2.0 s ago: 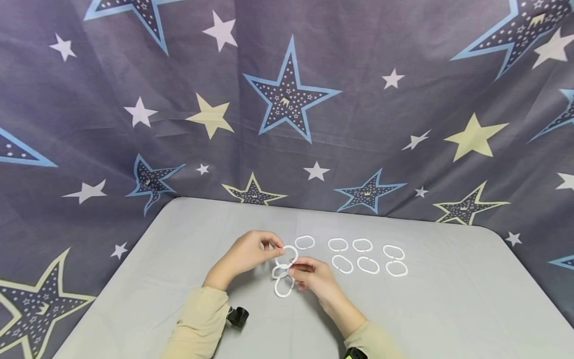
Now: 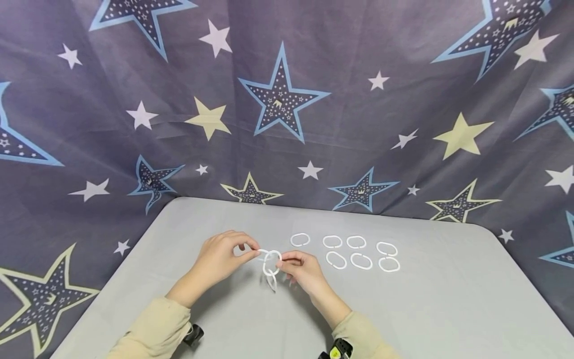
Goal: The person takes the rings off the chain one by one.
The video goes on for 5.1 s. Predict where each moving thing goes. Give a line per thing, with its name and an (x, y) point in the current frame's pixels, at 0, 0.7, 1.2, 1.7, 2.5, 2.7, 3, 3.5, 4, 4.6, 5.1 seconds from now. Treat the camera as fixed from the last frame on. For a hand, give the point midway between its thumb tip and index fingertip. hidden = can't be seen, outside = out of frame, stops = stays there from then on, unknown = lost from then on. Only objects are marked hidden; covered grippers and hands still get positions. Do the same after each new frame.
white plastic ring: (265, 254) (259, 259) (258, 261) (256, 261) (269, 244) (275, 241) stops
left hand: (254, 251) (251, 259) (248, 260) (245, 257) (264, 237) (269, 235) (270, 232) (272, 233) (270, 235) (259, 273) (268, 288)

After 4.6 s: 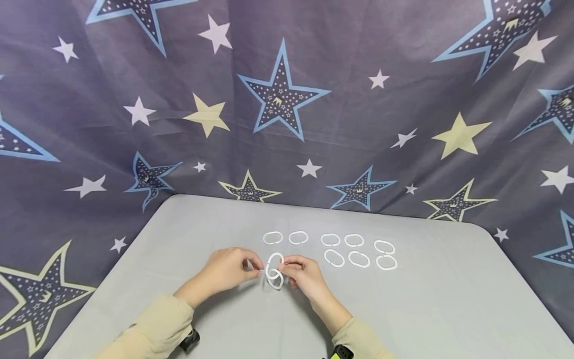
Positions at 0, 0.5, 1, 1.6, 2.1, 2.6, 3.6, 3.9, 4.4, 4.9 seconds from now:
white plastic ring: (274, 265) (276, 263) (277, 263) (282, 259) (286, 260) (286, 265) (286, 273) (285, 276) (286, 277) (291, 275)
left hand: (258, 271) (267, 286) (276, 291) (267, 290) (262, 279) (261, 274) (260, 273) (260, 273) (259, 272) (255, 269)
right hand: (274, 264) (275, 263) (277, 262) (282, 259) (285, 258) (286, 260) (284, 267) (284, 268) (285, 270) (292, 270)

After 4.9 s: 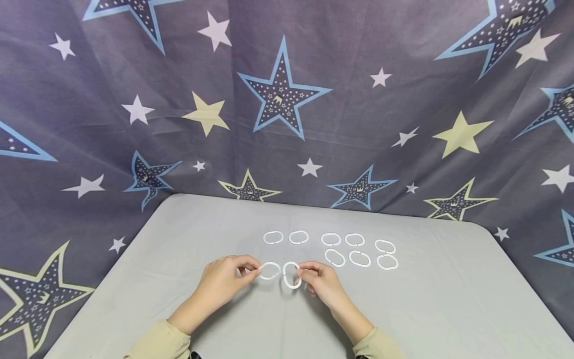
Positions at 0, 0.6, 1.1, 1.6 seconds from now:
white plastic ring: (291, 275) (298, 271) (304, 260) (307, 256)
right hand: (292, 270) (295, 263) (299, 252) (299, 247)

